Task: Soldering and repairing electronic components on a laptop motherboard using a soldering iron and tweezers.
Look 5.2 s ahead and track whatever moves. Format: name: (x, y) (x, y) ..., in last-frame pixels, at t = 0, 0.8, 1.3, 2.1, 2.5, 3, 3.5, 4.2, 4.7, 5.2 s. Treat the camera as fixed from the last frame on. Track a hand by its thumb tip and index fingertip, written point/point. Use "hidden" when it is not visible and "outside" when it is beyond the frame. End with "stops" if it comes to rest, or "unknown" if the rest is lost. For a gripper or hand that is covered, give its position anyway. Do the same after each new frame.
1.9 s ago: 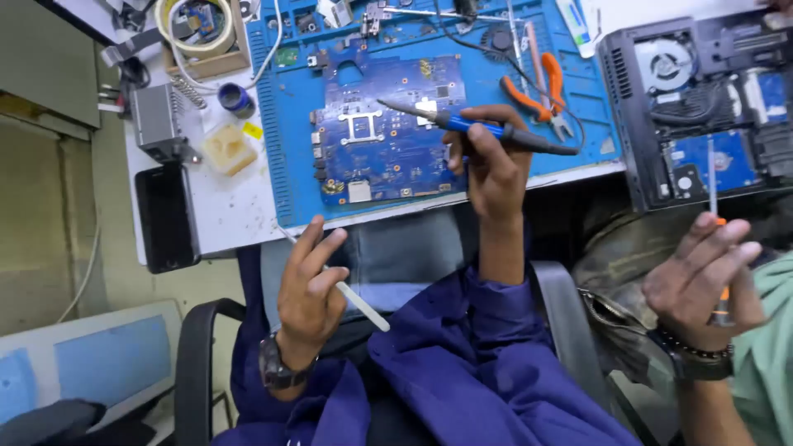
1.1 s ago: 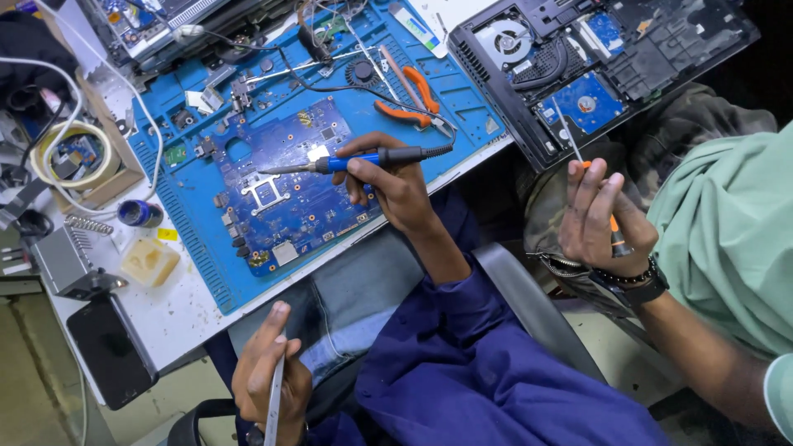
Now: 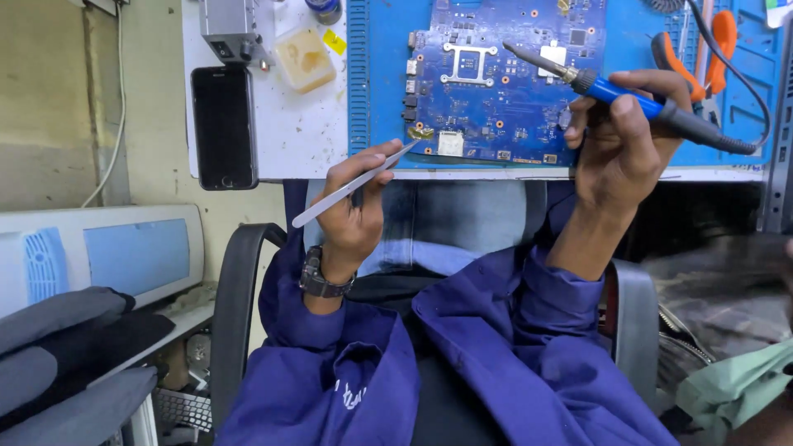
blue and black soldering iron: (629, 100) (597, 123) (593, 129) (573, 130) (576, 133) (593, 130) (598, 131) (597, 136) (599, 135) (608, 127)
silver metal tweezers: (356, 183) (383, 178) (401, 180) (400, 188) (400, 190) (384, 181) (375, 186) (352, 191) (356, 188) (372, 174)
left hand: (386, 171)/(382, 159) (415, 170)/(411, 153) (434, 169)/(428, 156) (432, 174)/(428, 164) (431, 179)/(428, 167) (421, 171)/(410, 158) (409, 187)/(401, 157) (377, 198)/(380, 157) (377, 194)/(384, 164) (403, 173)/(401, 155)
right hand: (620, 94)/(623, 83) (577, 106)/(578, 117) (582, 112)/(586, 121) (559, 113)/(568, 117) (561, 117)/(567, 123) (572, 115)/(571, 126) (579, 114)/(576, 122) (576, 118)/(568, 123) (577, 114)/(569, 120) (584, 114)/(580, 113)

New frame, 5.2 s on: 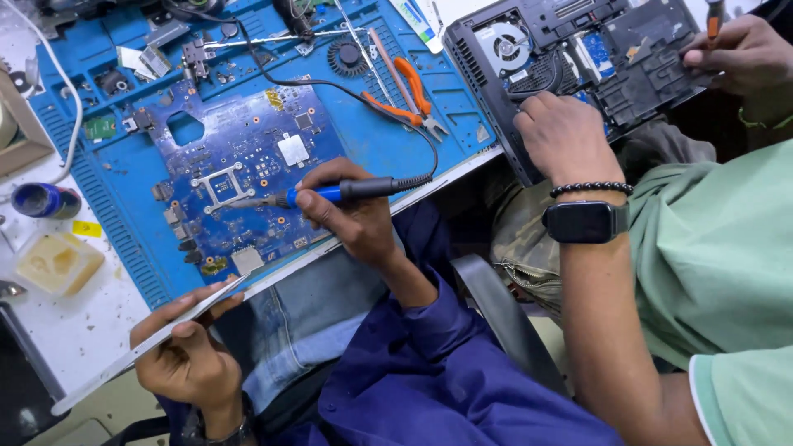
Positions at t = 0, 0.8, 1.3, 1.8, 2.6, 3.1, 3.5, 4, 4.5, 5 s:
blue and black soldering iron: (330, 193) (299, 184) (288, 179) (268, 178) (289, 185) (294, 182) (305, 154) (345, 192) (338, 196) (341, 199)
silver metal tweezers: (152, 342) (548, 283) (589, 142) (594, 143) (600, 169) (192, 356) (125, 373) (134, 330) (172, 325) (179, 322)
left hand: (182, 323)/(187, 300) (567, 253)/(610, 234) (587, 152)/(627, 124) (615, 147)/(645, 114) (605, 160)/(655, 136) (245, 376)/(232, 276) (163, 400)/(171, 340) (161, 320)/(168, 298) (191, 313)/(191, 298) (199, 306)/(196, 292)
right hand: (300, 196)/(302, 194) (536, 142)/(510, 130) (507, 139)/(505, 130) (499, 158)/(498, 153) (500, 134)/(497, 131) (510, 151)/(529, 124) (456, 153)/(465, 130) (304, 193)/(310, 189) (305, 189)/(324, 191) (309, 193)/(333, 189)

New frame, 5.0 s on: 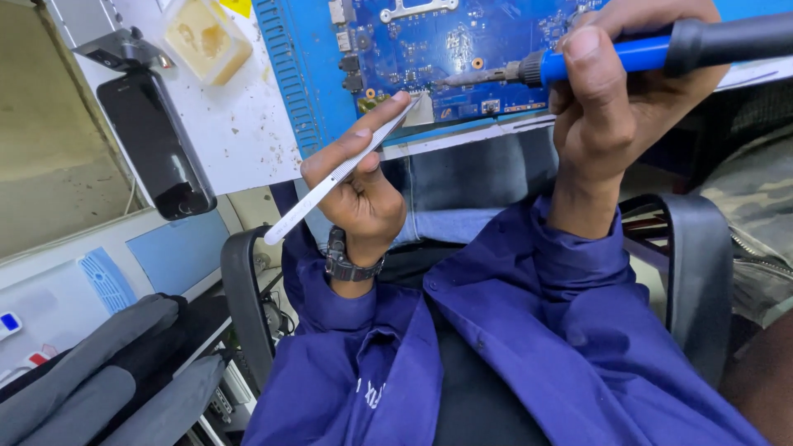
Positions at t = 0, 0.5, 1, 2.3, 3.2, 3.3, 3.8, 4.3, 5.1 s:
blue and black soldering iron: (632, 57) (633, 53) (630, 101) (584, 147) (581, 150) (580, 149) stops
silver metal tweezers: (343, 170) (353, 168) (354, 167) (364, 179) (371, 186) (373, 187) (378, 192) (381, 193) (385, 193)
left hand: (369, 159)/(367, 138) (379, 152)/(371, 142) (382, 151)/(374, 139) (389, 159)/(380, 146) (401, 160)/(380, 150) (406, 157)/(376, 150) (413, 153)/(393, 149) (415, 151)/(387, 153) (417, 149)/(386, 157)
right hand: (586, 31)/(620, 32) (584, 36)/(676, 11) (568, 71)/(589, 75) (546, 127)/(553, 122) (540, 128)/(541, 124) (539, 130)/(543, 124) (538, 132)/(543, 122) stops

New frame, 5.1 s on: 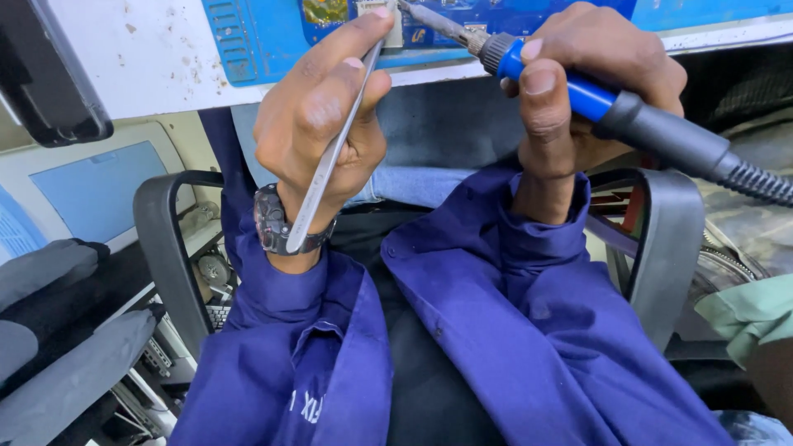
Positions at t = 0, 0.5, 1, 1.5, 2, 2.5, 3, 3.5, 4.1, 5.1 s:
blue and black soldering iron: (587, 97) (591, 95) (586, 99) (587, 104) (588, 102) (585, 106) (591, 103) (619, 106) (609, 105) (603, 104)
silver metal tweezers: (341, 134) (344, 136) (348, 133) (350, 128) (341, 124) (337, 127) (333, 133) (351, 126) (342, 126) (334, 118)
left hand: (387, 81)/(343, 79) (391, 84)/(336, 95) (388, 83)/(346, 82) (393, 71)/(330, 87) (390, 70)/(332, 73) (388, 74)/(325, 82) (384, 84)/(348, 67) (412, 79)/(383, 66) (405, 71)/(373, 62) (389, 64)/(376, 72)
right hand: (543, 72)/(544, 57) (551, 63)/(543, 59) (545, 74)/(548, 60) (541, 71)/(542, 63) (545, 66)/(546, 55) (536, 73)/(552, 61) (543, 74)/(546, 61) (582, 70)/(570, 78) (567, 65)/(560, 84) (556, 72)/(550, 86)

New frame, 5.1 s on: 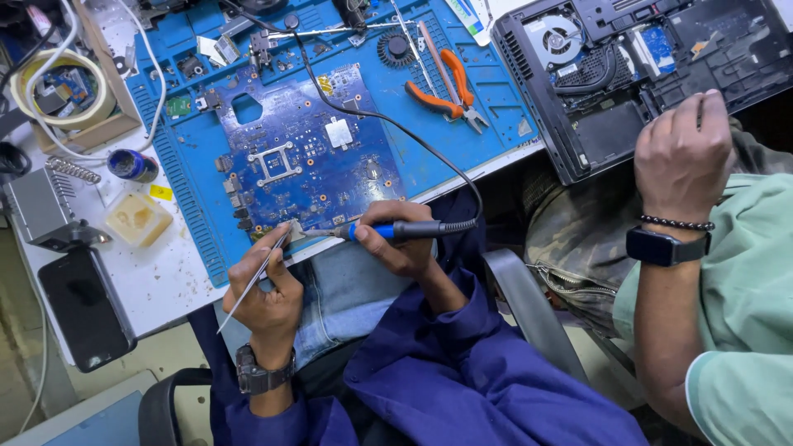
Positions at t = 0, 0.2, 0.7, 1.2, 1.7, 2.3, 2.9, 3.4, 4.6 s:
right hand: (354, 225)/(359, 232) (352, 227)/(357, 232) (352, 227)/(357, 232) (357, 232)/(357, 233) (357, 233)/(356, 232) (359, 222)/(361, 204) stops

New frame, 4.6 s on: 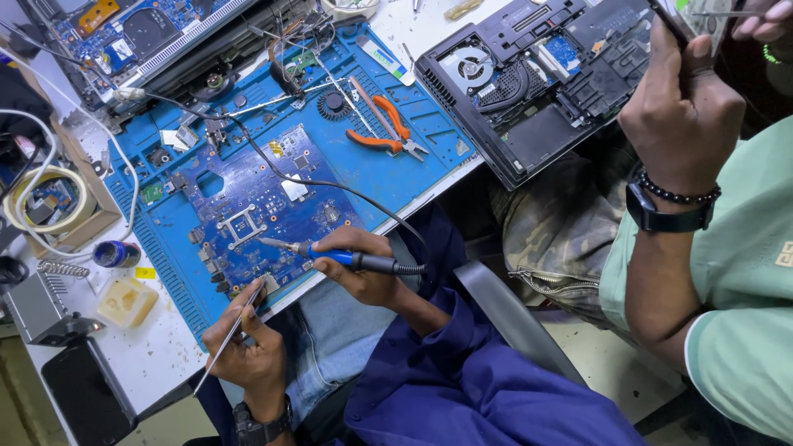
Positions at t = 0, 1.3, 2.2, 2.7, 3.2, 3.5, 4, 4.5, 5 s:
left hand: (253, 306)/(237, 309) (254, 304)/(242, 304) (257, 309)/(202, 316) (258, 296)/(187, 320) (258, 294)/(185, 320) (256, 295)/(185, 320) (253, 297)/(209, 310) (245, 296)/(243, 301) (258, 295)/(219, 298)

